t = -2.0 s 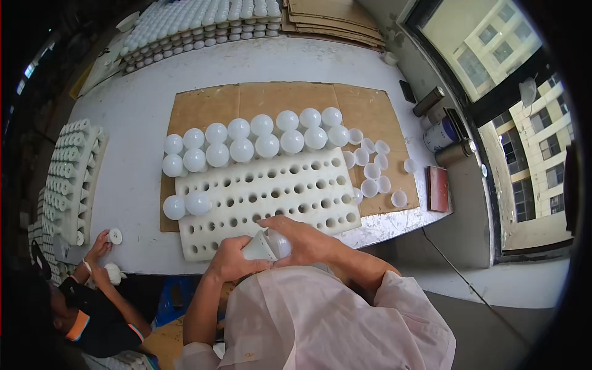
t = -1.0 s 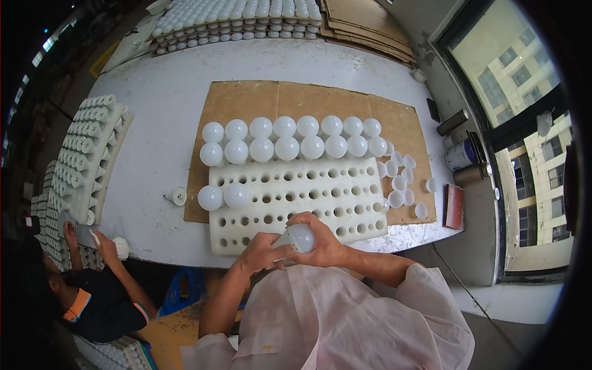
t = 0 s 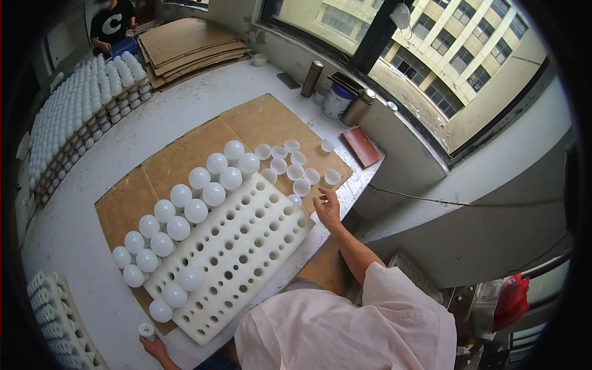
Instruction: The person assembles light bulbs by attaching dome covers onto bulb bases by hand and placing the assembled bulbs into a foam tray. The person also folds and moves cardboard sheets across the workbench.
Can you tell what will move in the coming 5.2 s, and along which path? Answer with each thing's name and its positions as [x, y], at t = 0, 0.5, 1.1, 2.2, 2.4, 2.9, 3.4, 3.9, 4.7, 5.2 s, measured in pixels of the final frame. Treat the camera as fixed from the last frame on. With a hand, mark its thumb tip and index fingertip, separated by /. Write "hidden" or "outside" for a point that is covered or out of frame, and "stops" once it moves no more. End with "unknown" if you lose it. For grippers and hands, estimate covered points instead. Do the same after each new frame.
white bulb dome cover: [332, 177] [334, 176] [285, 222] [261, 295] [260, 300] [266, 305] [239, 283] [207, 260] stops
white LED bulb base: [146, 330] [160, 365] [257, 266] [248, 309] [248, 310] [251, 317] [228, 305] hidden hidden hidden
white LED bulb base: hidden hidden outside outside outside outside outside outside [119, 331] [178, 345]
left hand: [154, 338]/[142, 334] [162, 356]/[160, 356] [266, 282]/[259, 264] [264, 311]/[256, 302] [266, 312]/[257, 307] [267, 316]/[257, 308] [238, 310]/[237, 302] [130, 307]/[119, 310] [124, 328]/[124, 329] [174, 351]/[165, 340]
right hand: [313, 200]/[320, 188] [327, 182]/[342, 170] [294, 224]/[271, 204] [274, 309]/[238, 284] [273, 312]/[239, 294] [267, 316]/[251, 312] [245, 300]/[225, 276] [240, 260]/[227, 244] [313, 203]/[320, 191] [306, 190]/[314, 171]

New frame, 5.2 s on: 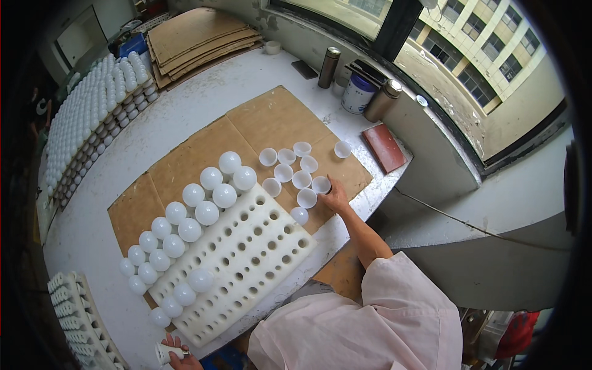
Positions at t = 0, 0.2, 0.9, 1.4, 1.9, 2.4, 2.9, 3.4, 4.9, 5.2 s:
white bulb dome cover: [321, 185] [331, 185] [248, 289] [232, 308] [233, 335] [232, 337] [233, 307] [210, 267] [216, 265] [216, 265]
white bulb dome cover: [342, 149] [342, 149] [342, 149] [342, 149] [342, 149] [342, 149] [342, 149] [342, 149] [301, 211] [270, 267]
white LED bulb base: [168, 353] [193, 334] [221, 331] [208, 343] [220, 344] [218, 344] [210, 327] hidden hidden hidden
white LED bulb base: hidden hidden outside outside outside outside outside [144, 309] [245, 285] [229, 313]
left hand: [171, 352]/[165, 340] [192, 344]/[180, 325] [251, 320]/[244, 301] [239, 332]/[236, 316] [250, 338]/[243, 322] [247, 333]/[245, 324] [225, 334]/[221, 323] [161, 314]/[143, 308] [252, 303]/[244, 282] [257, 306]/[253, 287]
right hand: [319, 197]/[330, 175] [322, 196]/[334, 178] [263, 296]/[243, 262] [251, 315]/[228, 282] [256, 335]/[223, 315] [247, 335]/[223, 329] [246, 308]/[231, 292] [237, 274]/[224, 255] [309, 219]/[303, 187] [287, 271]/[255, 250]

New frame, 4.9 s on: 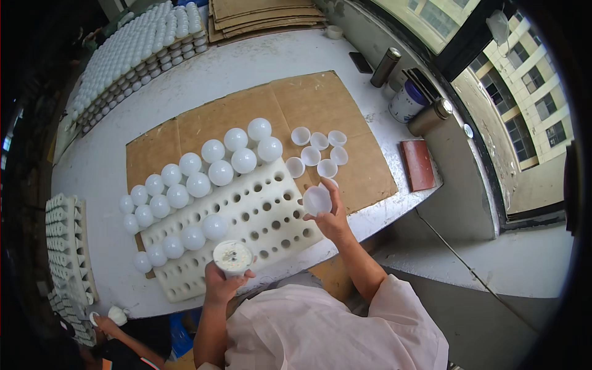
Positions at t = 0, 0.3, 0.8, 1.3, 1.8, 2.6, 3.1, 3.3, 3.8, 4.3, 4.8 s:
white bulb dome cover: [317, 200] [268, 247] [237, 263] [233, 289] [235, 296] [239, 215] stops
white bulb dome cover: [327, 190] [327, 190] [327, 190] [327, 190] [327, 190] [327, 190] [333, 183] [352, 189] [331, 226] [255, 255] [244, 265]
white LED bulb base: [232, 258] [203, 284] [163, 304] [177, 310] [183, 317] hidden hidden hidden hidden hidden hidden
white LED bulb base: [94, 318] [94, 318] [94, 318] [94, 318] [94, 318] [94, 318] [94, 318] [94, 318] [140, 270] [143, 304] [178, 306]
left hand: [235, 278]/[235, 254] [239, 283]/[242, 261] [220, 294]/[227, 274] [230, 305]/[227, 285] [235, 303]/[234, 293] [217, 284]/[218, 280] [149, 296]/[142, 292] [145, 284]/[134, 274] [149, 273]/[141, 263] [174, 306]/[171, 284] [230, 300]/[234, 284]
right hand: [323, 211]/[327, 177] [282, 258]/[257, 225] [249, 276]/[231, 241] [240, 306]/[216, 272] [235, 304]/[219, 290] [266, 208]/[262, 188] [333, 196]/[336, 187] [346, 196]/[353, 194] [319, 239]/[337, 212] [250, 278]/[249, 236] [247, 285]/[233, 247]

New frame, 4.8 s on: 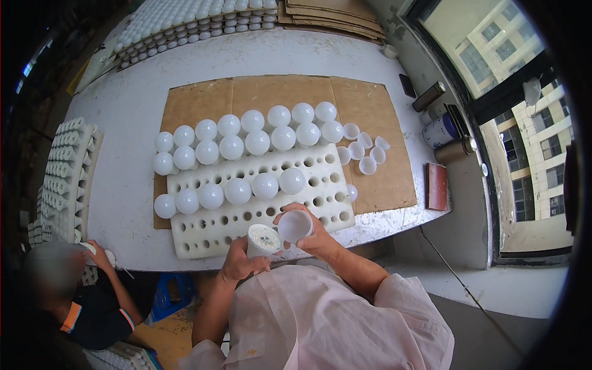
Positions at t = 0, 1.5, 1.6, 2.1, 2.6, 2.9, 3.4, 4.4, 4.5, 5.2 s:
white bulb dome cover: [295, 226] [293, 243] [312, 224] [319, 174] stops
white bulb dome cover: [343, 155] [343, 155] [343, 155] [343, 155] [349, 160] [379, 185] [366, 196] [320, 232] [313, 222] [304, 222]
white LED bulb base: [264, 241] [290, 230] [310, 213] hidden hidden hidden hidden hidden hidden hidden
left hand: [268, 261]/[274, 246] [282, 252]/[281, 248] [275, 243]/[277, 238] [251, 248]/[250, 244] [251, 251]/[249, 247] [255, 246]/[253, 243] [263, 243]/[262, 240] [228, 262]/[226, 258] [223, 263]/[221, 259] [143, 234]/[137, 217]
right hand: [297, 245]/[285, 208] [287, 254]/[286, 229] [302, 238]/[307, 211] [336, 175]/[343, 153] [347, 172]/[356, 149] [366, 195]/[387, 177] [364, 288]/[375, 274] [334, 252]/[318, 212] [309, 242]/[312, 207] [298, 237]/[303, 208]

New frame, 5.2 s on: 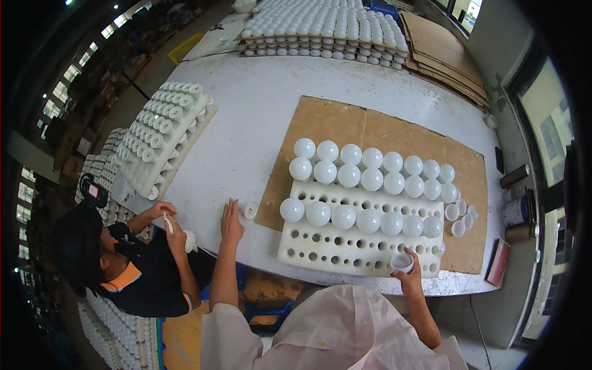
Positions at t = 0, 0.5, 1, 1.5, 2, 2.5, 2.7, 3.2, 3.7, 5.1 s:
white bulb dome cover: [401, 263] [412, 272] [398, 262] [395, 270] [378, 283] [369, 293] [346, 278] [286, 231] stops
white bulb dome cover: [458, 228] [458, 228] [458, 228] [458, 228] [458, 228] [458, 228] [458, 228] [458, 228] [458, 228] [438, 265]
white LED bulb base: [249, 211] [279, 199] [387, 265] [398, 273] [392, 283] [363, 293] [339, 286] hidden hidden hidden
white LED bulb base: hidden hidden [158, 220] [158, 220] [158, 220] [158, 220] [158, 220] [158, 220] [158, 220] [244, 181]
left hand: [235, 221]/[236, 202] [239, 211]/[232, 205] [359, 284]/[361, 266] [372, 293]/[372, 277] [369, 298]/[365, 285] [360, 304]/[357, 293] [331, 286]/[330, 278] [287, 266]/[287, 263] [282, 265]/[282, 263] [245, 186]/[241, 178]
right hand: [395, 274]/[406, 250] [402, 284]/[418, 260] [390, 281]/[395, 245] [388, 289]/[392, 254] [372, 299]/[373, 266] [361, 303]/[359, 286] [342, 291]/[340, 269] [300, 252]/[289, 234] [450, 238]/[468, 233] [434, 273]/[448, 248]

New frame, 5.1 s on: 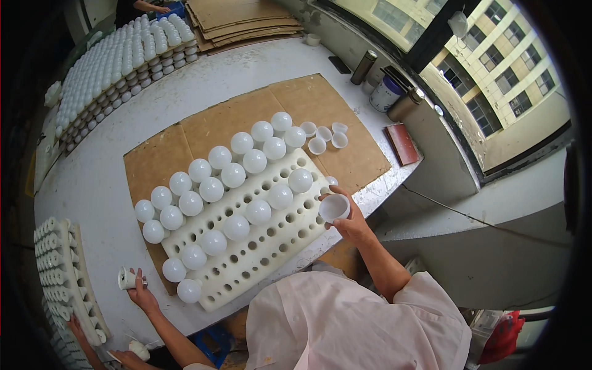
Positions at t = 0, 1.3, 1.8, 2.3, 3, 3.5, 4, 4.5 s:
white bulb dome cover: [334, 208] [286, 261] [287, 276] [262, 279] [208, 280] stops
white bulb dome cover: [331, 183] [331, 183] [331, 183] [331, 183] [331, 183] [330, 185] [355, 187] [303, 208]
white LED bulb base: [130, 278] [279, 274] [270, 297] [225, 321] hidden hidden hidden hidden
white LED bulb base: hidden [116, 360] [116, 360] [116, 360] [116, 360] [116, 360] [145, 285] [133, 296]
left hand: [137, 278]/[130, 272] [288, 281]/[277, 273] [287, 287]/[279, 280] [265, 294]/[259, 282] [199, 308]/[201, 306] [182, 314]/[178, 313] [158, 285]/[146, 272] [158, 291]/[151, 276]
right hand: [333, 222]/[331, 187] [295, 276]/[264, 251] [288, 288]/[266, 275] [269, 291]/[249, 276] [297, 199]/[296, 188] [332, 197]/[325, 179] [358, 189]/[355, 176] [307, 229]/[294, 190]

